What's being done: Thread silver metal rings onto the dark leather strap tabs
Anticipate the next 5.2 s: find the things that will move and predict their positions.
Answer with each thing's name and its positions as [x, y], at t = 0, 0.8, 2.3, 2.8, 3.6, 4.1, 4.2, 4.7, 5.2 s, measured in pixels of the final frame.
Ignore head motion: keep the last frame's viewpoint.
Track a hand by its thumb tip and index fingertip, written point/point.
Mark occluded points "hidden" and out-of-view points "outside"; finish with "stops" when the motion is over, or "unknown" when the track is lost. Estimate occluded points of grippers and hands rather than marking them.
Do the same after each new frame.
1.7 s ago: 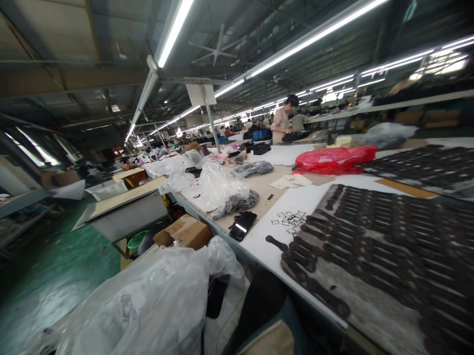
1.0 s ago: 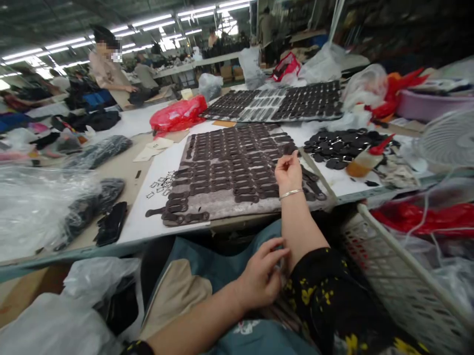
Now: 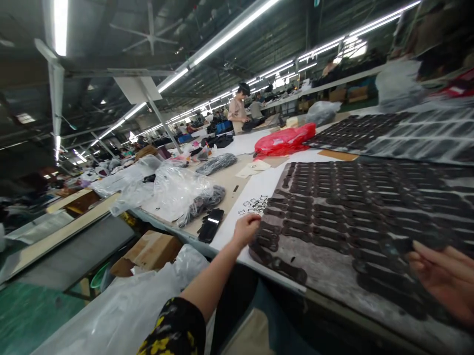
dark leather strap tab: [406, 248] [370, 249] [354, 288] [345, 272] [340, 256] [336, 257] [335, 257] [328, 250] [341, 249]
silver rectangular metal ring: hidden [246, 205] hidden hidden [311, 249] [316, 252] [316, 252] [332, 250] [343, 253]
left hand: [258, 225]/[262, 222] [247, 208]/[245, 207] [336, 269]/[349, 268] [338, 258]/[342, 257] [312, 238]/[327, 238] [313, 232]/[328, 237] [313, 232]/[327, 236] [342, 256]/[335, 238] [343, 263]/[342, 241]
right hand: [405, 249]/[420, 250] [383, 260]/[365, 247] [344, 275]/[350, 286] [337, 269]/[343, 280] [341, 261]/[332, 252] [343, 263]/[334, 252] [344, 263]/[334, 251] [334, 260]/[326, 260] [342, 259]/[335, 255]

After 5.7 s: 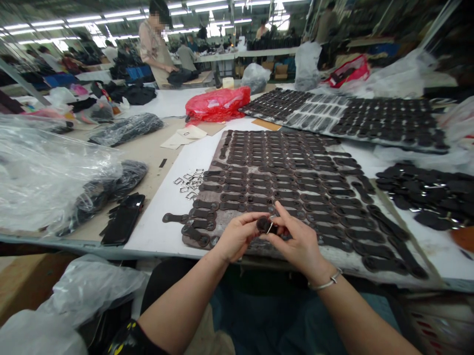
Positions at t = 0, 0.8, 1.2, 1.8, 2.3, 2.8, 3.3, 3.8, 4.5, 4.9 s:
silver rectangular metal ring: [270, 227] [265, 225] [265, 226] hidden hidden hidden [273, 235] [272, 232] [272, 235] [275, 238]
left hand: [265, 225]/[270, 216] [270, 228]/[265, 218] [268, 233]/[261, 221] [278, 232]/[278, 226] [275, 228]/[272, 224] [275, 228]/[273, 226] [276, 229]/[272, 228] [271, 225]/[270, 213] [269, 222]/[275, 219] [279, 230]/[279, 236]
right hand: [267, 233]/[276, 202] [260, 243]/[280, 198] [262, 239]/[283, 197] [280, 228]/[291, 195] [278, 224]/[275, 213] [278, 223]/[275, 215] stops

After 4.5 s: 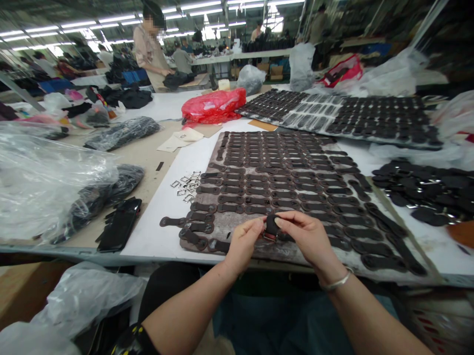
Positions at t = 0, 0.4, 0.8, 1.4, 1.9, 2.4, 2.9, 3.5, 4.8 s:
left hand: [266, 224]/[273, 220] [277, 231]/[277, 237] [272, 231]/[271, 239] [274, 234]/[270, 246] [266, 226]/[271, 224] [262, 224]/[262, 227] [264, 225]/[267, 220] [262, 222]/[265, 225] [277, 244]/[276, 251]
right hand: [276, 221]/[275, 217] [275, 222]/[275, 218] [274, 225]/[272, 217] [273, 225]/[272, 229] [274, 225]/[277, 232] [265, 233]/[277, 243] [266, 234]/[279, 248] [264, 233]/[280, 248] [270, 234]/[271, 238]

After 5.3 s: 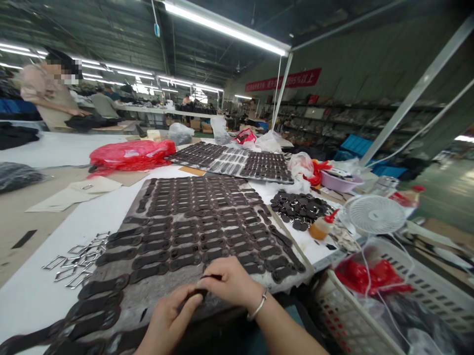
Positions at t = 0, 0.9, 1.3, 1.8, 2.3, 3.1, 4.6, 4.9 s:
dark leather strap tab: hidden hidden hidden [222, 280] [221, 280] [216, 282] [196, 298] [192, 295]
silver rectangular metal ring: hidden hidden hidden [66, 278] [145, 261] hidden hidden hidden
left hand: [199, 298]/[205, 290] [65, 273]/[71, 269] [65, 280]/[66, 275] [69, 283]/[58, 281] [144, 267]/[140, 263] [194, 290]/[197, 283] [187, 300]/[197, 282] [189, 291]/[196, 284]
right hand: [200, 283]/[209, 288] [200, 270]/[199, 262] [195, 272]/[192, 269] [221, 274]/[222, 274] [226, 282]/[227, 279] [223, 287]/[227, 287] [190, 294]/[193, 302] [188, 298]/[187, 305]

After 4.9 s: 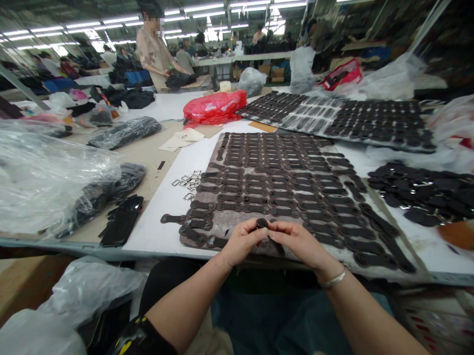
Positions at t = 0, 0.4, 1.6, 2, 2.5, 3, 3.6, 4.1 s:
dark leather strap tab: [270, 235] [272, 230] [271, 229] [263, 234] [265, 226] [258, 226] [266, 229] [271, 224]
silver rectangular metal ring: hidden hidden [240, 222] [243, 222] [252, 226] hidden hidden [265, 220]
left hand: [267, 230]/[271, 228] [267, 229]/[271, 226] [240, 213]/[240, 214] [243, 211]/[245, 202] [251, 216]/[254, 211] [248, 214]/[255, 215] [256, 217]/[262, 218] [261, 221]/[265, 217]
right hand: [267, 235]/[264, 240] [265, 237]/[262, 235] [269, 232]/[266, 226] [260, 237]/[256, 235] [264, 229]/[259, 225] [265, 230]/[259, 226] [265, 231]/[260, 228] [267, 227]/[264, 221]

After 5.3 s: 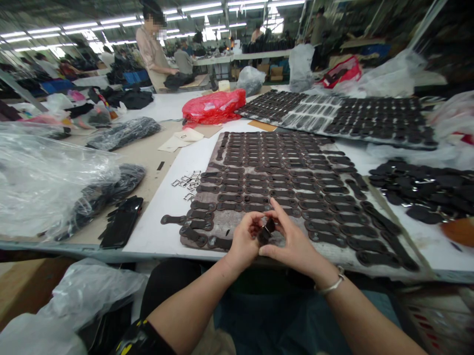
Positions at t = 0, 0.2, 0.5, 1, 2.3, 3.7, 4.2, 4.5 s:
left hand: [270, 237]/[263, 217] [270, 235]/[263, 214] [278, 243]/[281, 225] [273, 230]/[272, 224] [274, 231]/[274, 224] [266, 226]/[268, 220] [266, 225]/[268, 220] [269, 226]/[271, 224]
right hand: [261, 247]/[273, 199] [263, 245]/[274, 199] [277, 231]/[286, 197] [275, 224]/[272, 209] [276, 223]/[271, 220] [272, 224]/[268, 219] [272, 224]/[268, 223] [274, 222]/[271, 220]

